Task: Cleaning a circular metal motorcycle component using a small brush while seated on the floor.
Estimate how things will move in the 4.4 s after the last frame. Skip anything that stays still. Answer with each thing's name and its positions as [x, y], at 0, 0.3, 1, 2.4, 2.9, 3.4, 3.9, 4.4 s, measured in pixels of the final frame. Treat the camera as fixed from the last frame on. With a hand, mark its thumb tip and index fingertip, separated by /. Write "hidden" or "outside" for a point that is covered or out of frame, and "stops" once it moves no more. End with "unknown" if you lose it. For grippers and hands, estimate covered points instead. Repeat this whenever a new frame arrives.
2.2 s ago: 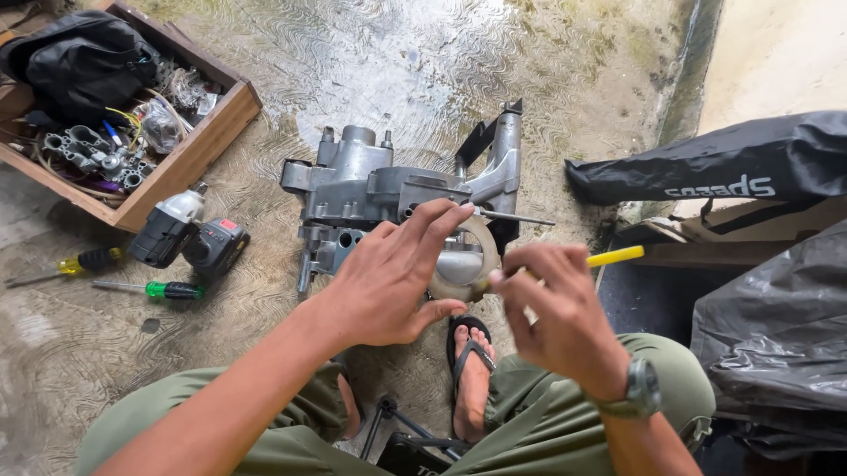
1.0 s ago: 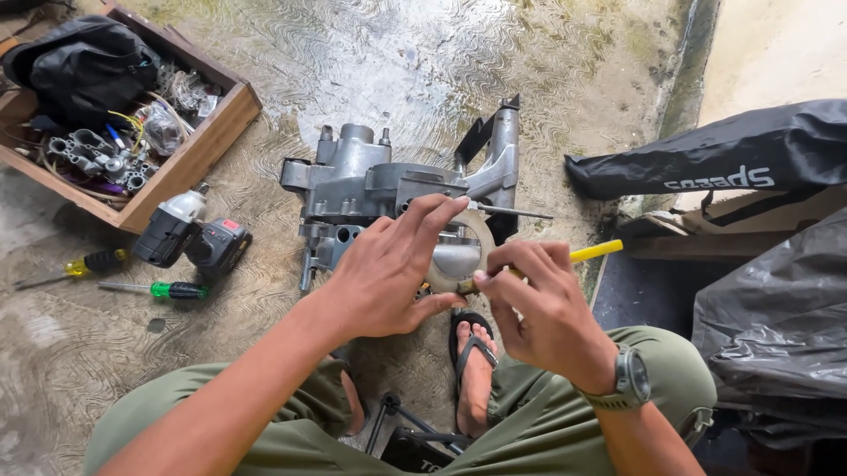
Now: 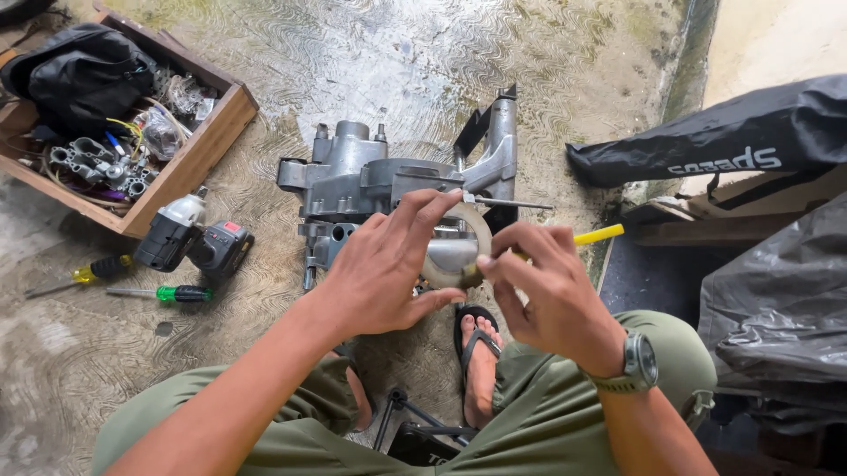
flat metal ring: [453, 246] [447, 244] [470, 239] [468, 412] [471, 394] [476, 399] [482, 403] [475, 402]
small yellow-handled brush: [544, 251] [543, 250] [578, 281] [556, 444] [529, 461] stops
left hand: [459, 291]/[450, 188] [451, 293]/[452, 184] [459, 296]/[468, 171] [434, 458]/[452, 318] [415, 399]/[453, 324] [411, 418]/[456, 334] [423, 430]/[460, 339] [410, 418]/[456, 339]
right hand: [494, 278]/[483, 273] [489, 278]/[481, 280] [513, 298]/[506, 289] [492, 456]/[488, 436] stops

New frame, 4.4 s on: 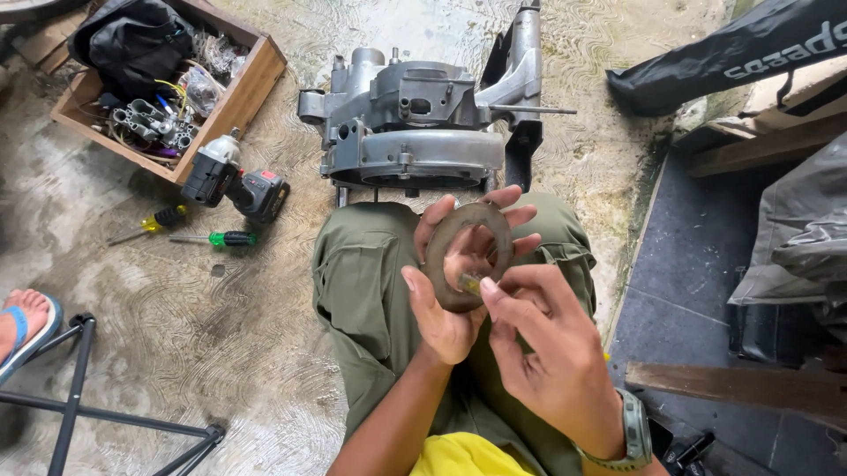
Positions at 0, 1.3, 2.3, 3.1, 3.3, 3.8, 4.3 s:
flat metal ring: [468, 258] [428, 255] [464, 220] [482, 78] stops
small yellow-handled brush: [535, 319] [523, 300] [557, 278] [579, 135] [572, 143] stops
left hand: [402, 270]/[448, 200] [364, 269]/[401, 202] [400, 225]/[447, 167] [410, 77]/[458, 22] [417, 81]/[459, 31] [416, 81]/[455, 26] [419, 80]/[454, 25]
right hand: [493, 320]/[485, 290] [481, 302]/[473, 285] [508, 286]/[499, 259] [540, 160]/[520, 114] [524, 164]/[510, 122] stops

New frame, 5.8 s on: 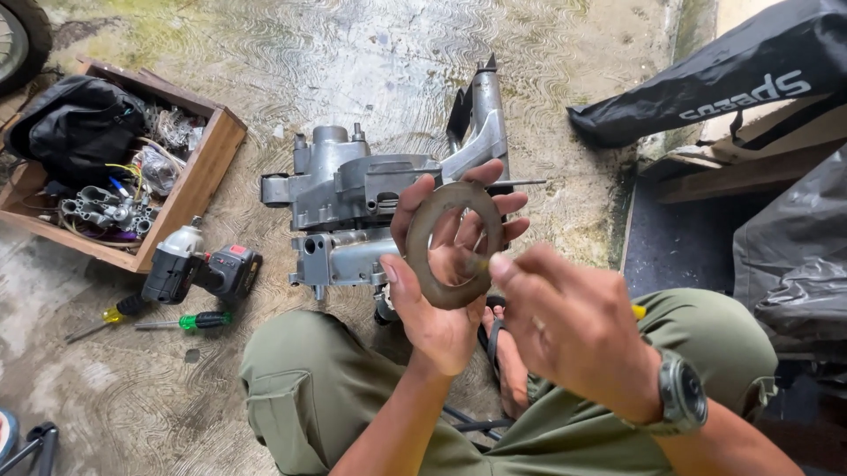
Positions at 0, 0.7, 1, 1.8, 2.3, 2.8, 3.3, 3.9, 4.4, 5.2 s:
small yellow-handled brush: [556, 288] [573, 269] [580, 251] [576, 245] [581, 245] [579, 250] [577, 257] [597, 243] [582, 257] [589, 257]
right hand: [510, 297]/[494, 262] [525, 285]/[527, 270] [530, 282]/[519, 266] [529, 277]/[515, 261] [533, 282]/[517, 263] [526, 283]/[507, 270] [525, 293]/[503, 279] [545, 281]/[523, 261] [531, 290]/[509, 279] [538, 288]/[516, 277]

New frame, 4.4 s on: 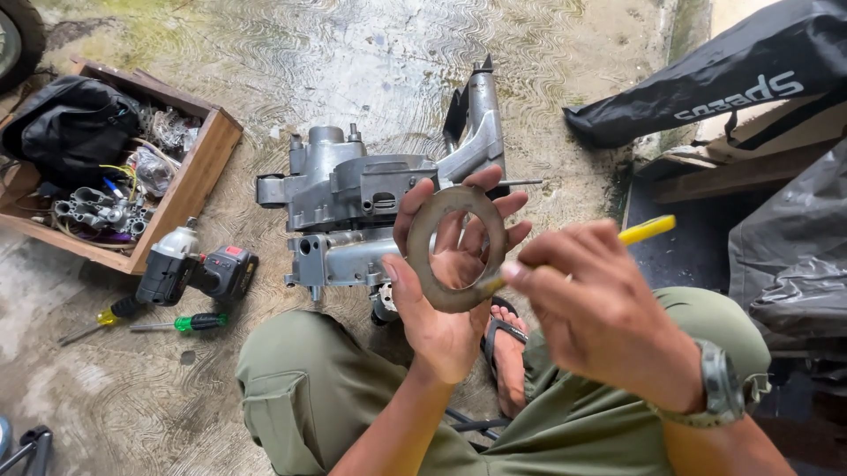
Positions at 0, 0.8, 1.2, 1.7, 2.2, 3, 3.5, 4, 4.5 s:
small yellow-handled brush: [576, 254] [582, 253] [583, 254] [588, 249] [590, 247] [591, 247] [590, 249] [582, 259] [569, 268]
right hand: [526, 287]/[503, 276] [532, 285]/[511, 274] [539, 286]/[511, 275] [538, 281]/[516, 272] [546, 286]/[518, 270] [544, 282]/[518, 266] [542, 280]/[514, 271] [530, 288]/[508, 283] [528, 307]/[503, 298]

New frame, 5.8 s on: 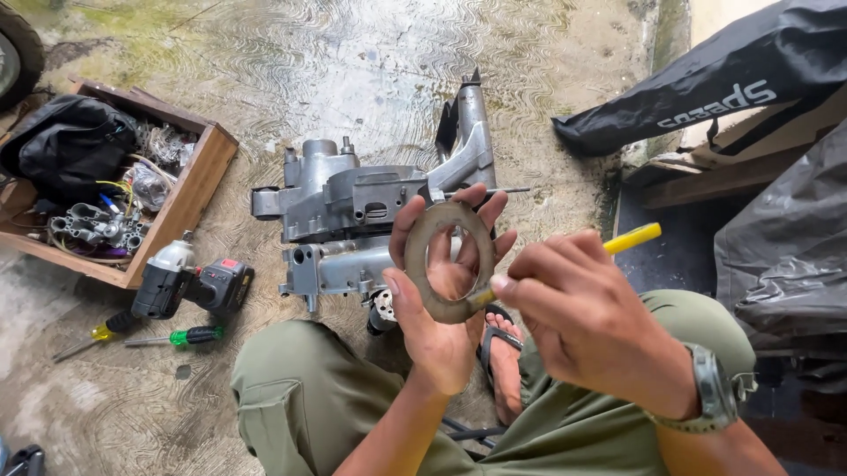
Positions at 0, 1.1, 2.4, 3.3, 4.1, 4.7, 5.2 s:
small yellow-handled brush: [564, 266] [585, 244] [563, 286] [569, 279] [560, 247] [552, 259] [549, 260]
left hand: [387, 273]/[418, 198] [383, 274]/[413, 198] [381, 256]/[402, 206] [380, 260]/[401, 209] [383, 259]/[413, 203] [389, 266]/[422, 213] [395, 278]/[413, 223]
right hand: [522, 305]/[498, 297] [555, 280]/[543, 261] [510, 301]/[495, 288] [514, 285]/[498, 270] [525, 276]/[497, 272] [511, 305]/[490, 287] [507, 296]/[487, 285]

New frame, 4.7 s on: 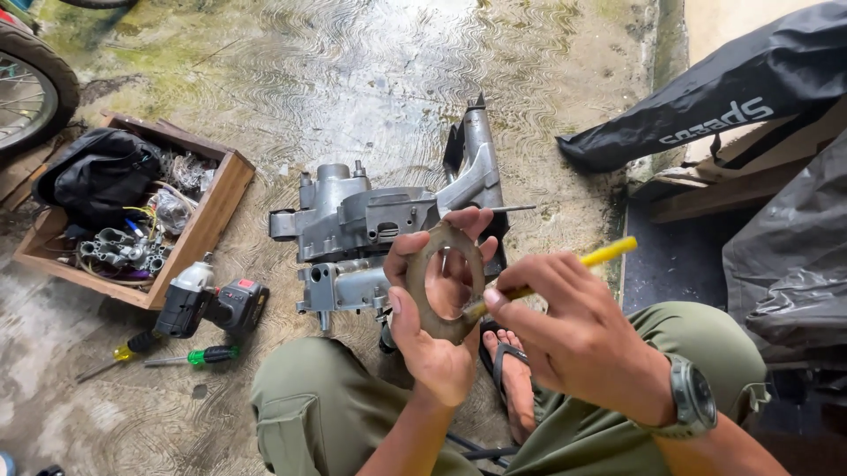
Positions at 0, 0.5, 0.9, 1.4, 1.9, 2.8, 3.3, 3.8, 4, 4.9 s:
small yellow-handled brush: [549, 278] [546, 279] [555, 285] [559, 292] [558, 269] [540, 291] [538, 285] [545, 281] [549, 282] [545, 296]
left hand: [392, 288]/[422, 238] [398, 300]/[414, 248] [399, 306]/[407, 254] [400, 302]/[407, 255] [397, 296]/[410, 249] [402, 298]/[418, 251] [399, 295]/[413, 246] [402, 293]/[419, 246] [396, 292]/[411, 243] [405, 292]/[425, 215]
right hand: [512, 324]/[491, 306] [507, 315]/[487, 304] [518, 306]/[497, 295] [517, 312]/[500, 298] [523, 295]/[502, 291] [512, 331]/[487, 317] [513, 321]/[485, 308] [519, 308]/[492, 307] [524, 309]/[497, 304] [517, 307]/[505, 292]

